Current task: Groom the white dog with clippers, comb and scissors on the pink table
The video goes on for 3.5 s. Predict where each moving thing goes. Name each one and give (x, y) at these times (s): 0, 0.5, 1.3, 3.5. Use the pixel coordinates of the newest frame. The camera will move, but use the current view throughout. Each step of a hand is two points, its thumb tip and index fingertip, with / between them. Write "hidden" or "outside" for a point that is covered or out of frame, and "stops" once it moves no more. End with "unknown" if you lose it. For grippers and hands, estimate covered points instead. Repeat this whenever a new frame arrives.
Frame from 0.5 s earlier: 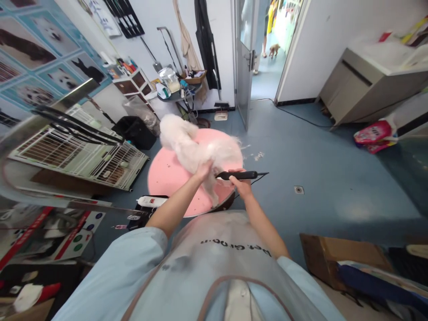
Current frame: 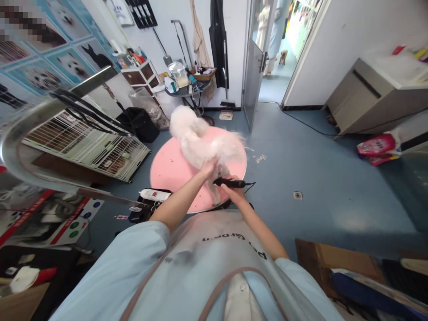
black and silver electric clippers: (231, 184) (243, 195) (240, 182) (239, 186)
right hand: (224, 186)/(227, 181) (244, 195)/(245, 191) (236, 184)/(237, 180) (234, 188)/(233, 187)

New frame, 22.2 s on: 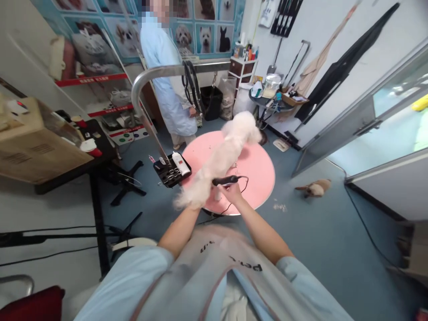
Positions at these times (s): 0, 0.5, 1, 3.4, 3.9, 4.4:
black and silver electric clippers: (225, 180) (217, 196) (213, 188) (227, 172) (245, 173) (268, 199)
right hand: (220, 186)/(220, 182) (211, 197)/(215, 190) (208, 193)/(211, 185) (230, 173)/(224, 169) (244, 177)/(242, 173) (269, 194)/(266, 199)

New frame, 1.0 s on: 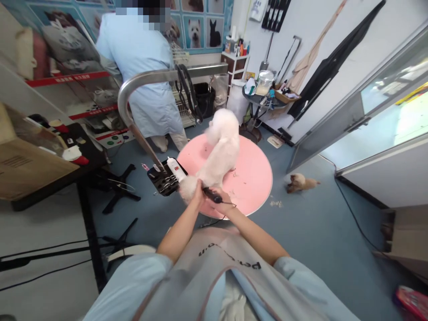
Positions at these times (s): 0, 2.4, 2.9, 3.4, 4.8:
black and silver electric clippers: (212, 194) (225, 175) (243, 175) (268, 202) (263, 207)
left hand: (199, 179)/(207, 179) (202, 178)/(197, 175) (195, 185)/(196, 179) (218, 198)/(216, 197) (264, 224)/(253, 208)
right hand: (208, 200)/(210, 191) (228, 176)/(222, 172) (243, 179)/(241, 175) (269, 197)/(265, 201) (262, 205)/(259, 208)

